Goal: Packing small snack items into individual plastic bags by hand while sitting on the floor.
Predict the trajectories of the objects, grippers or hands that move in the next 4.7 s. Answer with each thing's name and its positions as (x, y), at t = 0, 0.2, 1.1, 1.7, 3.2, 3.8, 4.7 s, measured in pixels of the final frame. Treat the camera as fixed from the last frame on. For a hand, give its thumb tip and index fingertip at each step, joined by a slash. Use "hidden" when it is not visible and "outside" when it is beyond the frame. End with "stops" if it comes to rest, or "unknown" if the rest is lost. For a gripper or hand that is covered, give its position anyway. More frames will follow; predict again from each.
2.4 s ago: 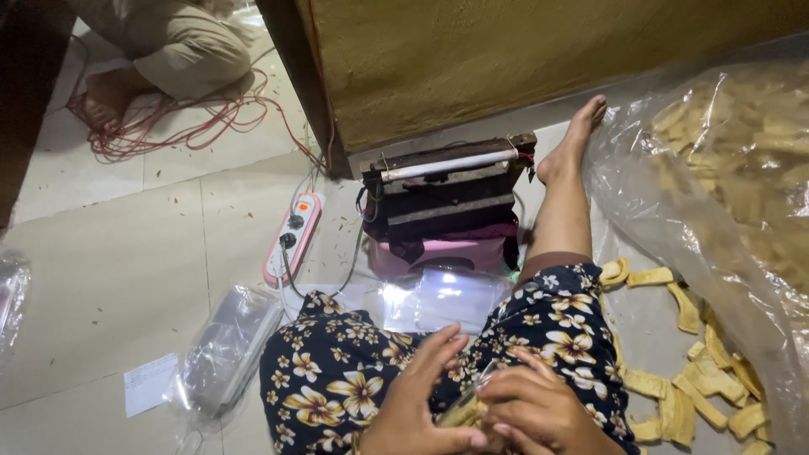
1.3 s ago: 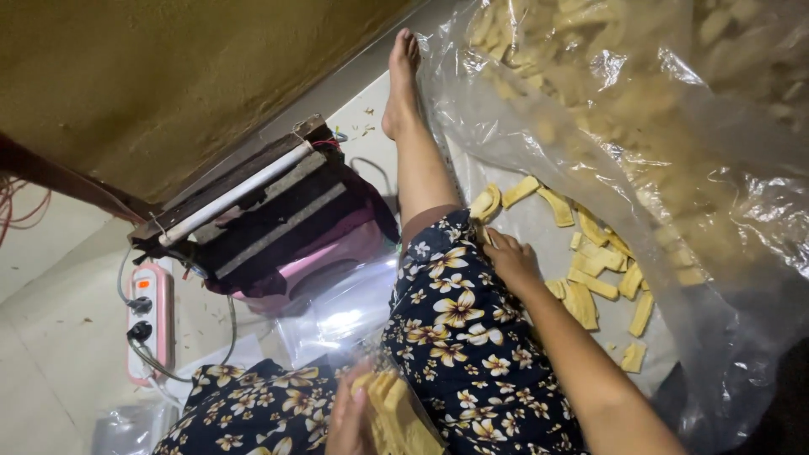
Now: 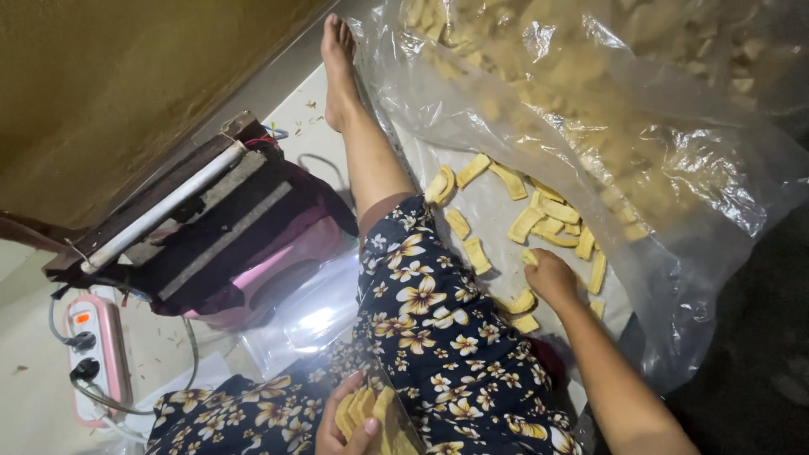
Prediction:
clear plastic snack bag: (377, 417) (376, 418) (372, 413) (351, 413) (360, 387) (344, 347) (301, 247)
left hand: (377, 422)/(362, 380) (375, 425)/(361, 381) (375, 424)/(359, 383) (346, 430)/(314, 371) (322, 451)/(323, 454) (287, 393)/(283, 377) (182, 237)/(187, 235)
right hand: (530, 269)/(534, 253) (497, 250)/(503, 228) (453, 232)/(459, 233) (482, 210)/(485, 211) (384, 408)/(384, 414) (356, 348)/(341, 350) (251, 184)/(253, 183)

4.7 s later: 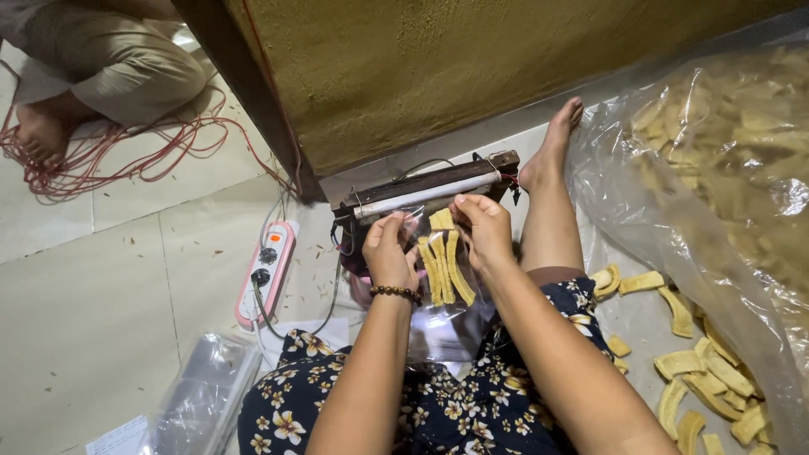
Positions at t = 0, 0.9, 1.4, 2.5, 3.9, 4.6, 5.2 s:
clear plastic snack bag: (442, 262) (452, 379) outside (147, 173) stops
clear plastic snack bag: hidden hidden hidden hidden (499, 423) outside (509, 436)
left hand: (399, 214)/(401, 214) (427, 365)/(431, 367) outside/(411, 426) (434, 347)/(427, 328) outside/(500, 454) (508, 406)/(504, 351) (450, 401)/(459, 359)
right hand: (460, 198)/(459, 197) (463, 354)/(459, 334) outside/(420, 433) (610, 349)/(624, 325) (627, 375)/(645, 338) (634, 400)/(648, 367) (640, 378)/(633, 353)

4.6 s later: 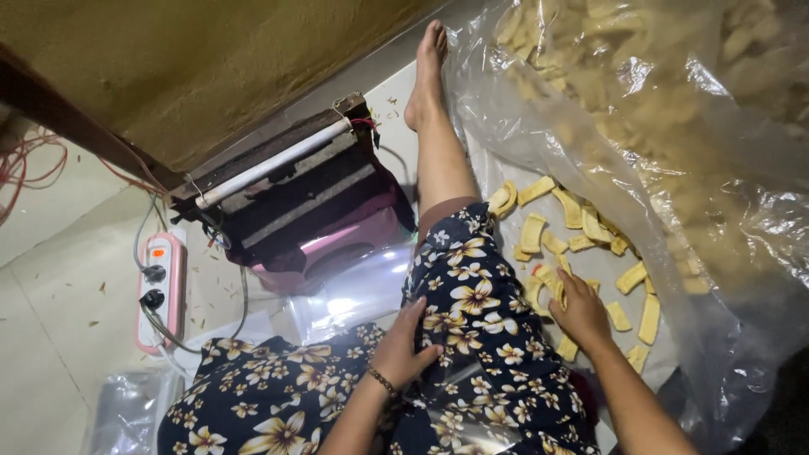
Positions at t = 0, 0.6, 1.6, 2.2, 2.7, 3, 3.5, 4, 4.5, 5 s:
clear plastic snack bag: (458, 394) (428, 381) (397, 427) (401, 396) (399, 385) (400, 384) (403, 379) (393, 386) (393, 394) (397, 365)
handful of yellow snack strips: hidden (537, 286) (485, 334) (428, 329) (423, 335) (423, 338) (409, 348) hidden hidden hidden
left hand: (436, 350)/(422, 301) (369, 368)/(368, 325) (378, 389)/(380, 388) (392, 389)/(399, 349) (411, 380)/(388, 323) (407, 380)/(393, 326) (404, 377)/(392, 324) (421, 416)/(387, 327) (392, 392)/(383, 343) (402, 372)/(390, 317)
right hand: (556, 303)/(562, 270) (555, 283)/(547, 262) (515, 355)/(477, 299) (439, 363)/(424, 302) (415, 378)/(418, 331) (411, 377)/(414, 332) (415, 375)/(406, 333) (416, 393)/(408, 391) (534, 263)/(529, 249) (533, 243)/(534, 228)

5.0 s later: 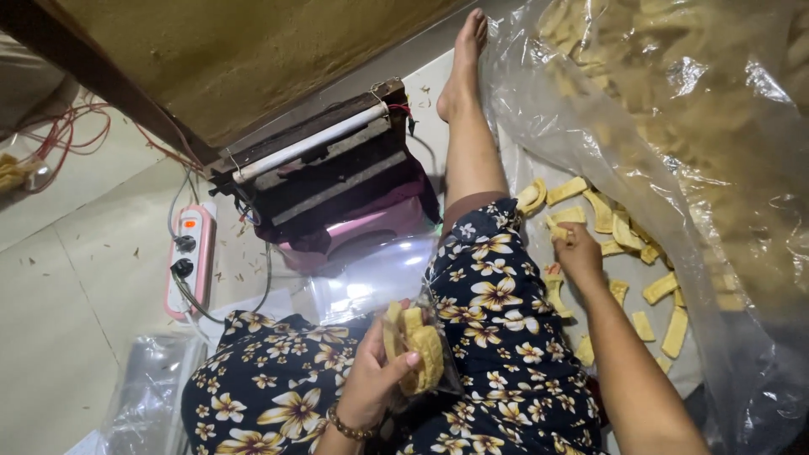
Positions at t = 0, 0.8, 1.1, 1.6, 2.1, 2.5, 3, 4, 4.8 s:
clear plastic snack bag: (415, 350) (434, 347) (434, 358) (422, 358) (411, 334) (370, 228) (363, 221) (358, 370) (366, 406)
left hand: (419, 357)/(410, 304) (436, 378)/(427, 318) (415, 363)/(418, 329) (387, 359)/(382, 348) (380, 349)/(380, 329) (320, 200)/(325, 206) (305, 181)/(306, 181) (348, 353)/(346, 349) (293, 444)/(304, 421)
right hand: (556, 244)/(558, 229) (473, 336)/(453, 314) (470, 328)/(454, 325) (471, 333)/(465, 332) (451, 330)/(441, 327) (381, 165)/(378, 166) (371, 152)/(370, 152) (369, 334)/(359, 336) (459, 30)/(472, 36)

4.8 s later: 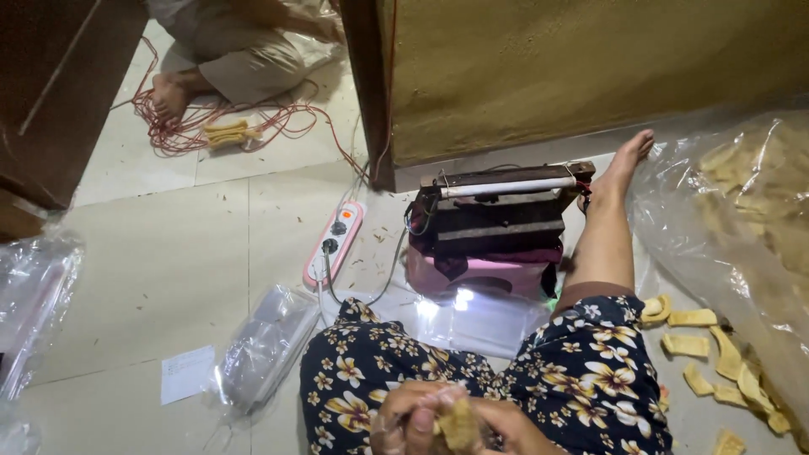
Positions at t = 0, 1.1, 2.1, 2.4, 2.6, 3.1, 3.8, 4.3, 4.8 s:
clear plastic snack bag: (458, 423) (218, 164) stops
clear plastic snack bag: hidden hidden hidden hidden hidden (459, 317) (546, 398) (497, 404) (461, 403)
handful of yellow snack strips: hidden hidden (688, 333) (668, 349) (655, 327) (660, 392) outside outside (670, 427)
left hand: (429, 416)/(436, 403) (456, 341)/(443, 309) (456, 345)/(453, 312) (457, 329)/(450, 306) (464, 354)/(453, 314) (455, 324)/(462, 303) (543, 448)/(562, 440) (496, 403)/(498, 366) (459, 378)/(464, 362)
right hand: (653, 135)/(652, 142) outside (673, 346)/(667, 322) (655, 358)/(671, 340) (659, 343)/(638, 321) (671, 403)/(662, 370) outside/(553, 409) outside (664, 437)/(656, 373)

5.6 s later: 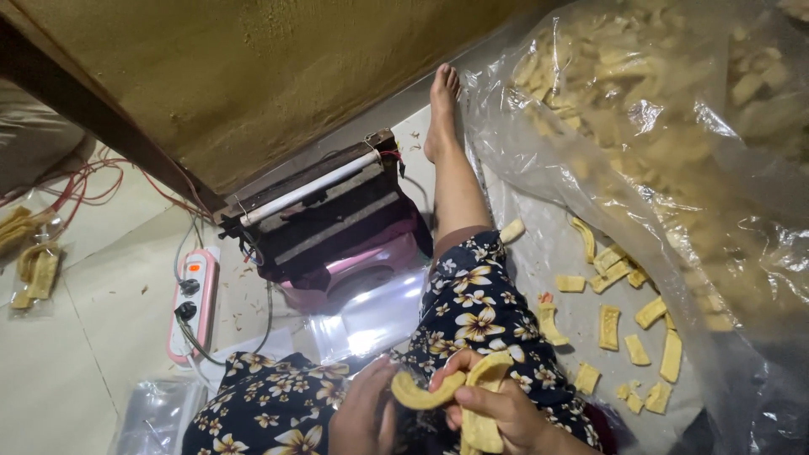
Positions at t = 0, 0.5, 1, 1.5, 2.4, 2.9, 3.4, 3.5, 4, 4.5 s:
clear plastic snack bag: (404, 423) (401, 404) (391, 388) (414, 416) (413, 410) (407, 406) (421, 390) (426, 385) (442, 412) (441, 401)
handful of yellow snack strips: (465, 394) (469, 382) (461, 401) (444, 422) (442, 438) hidden hidden hidden hidden hidden
left hand: (392, 403)/(395, 373) (388, 402)/(389, 376) (389, 397)/(383, 382) (418, 423)/(421, 408) (406, 436)/(412, 387) (398, 427)/(398, 375) (431, 432)/(390, 338) (440, 431)/(408, 339) (435, 433)/(444, 410) (448, 435)/(452, 395)
right hand: (460, 399)/(451, 378) (468, 380)/(458, 358) (455, 412)/(447, 389) (442, 444)/(421, 419) (421, 431)/(398, 404) (416, 450)/(397, 424) (442, 378)/(441, 372) (447, 355)/(444, 340) (469, 391)/(449, 372) (467, 404)/(465, 406)

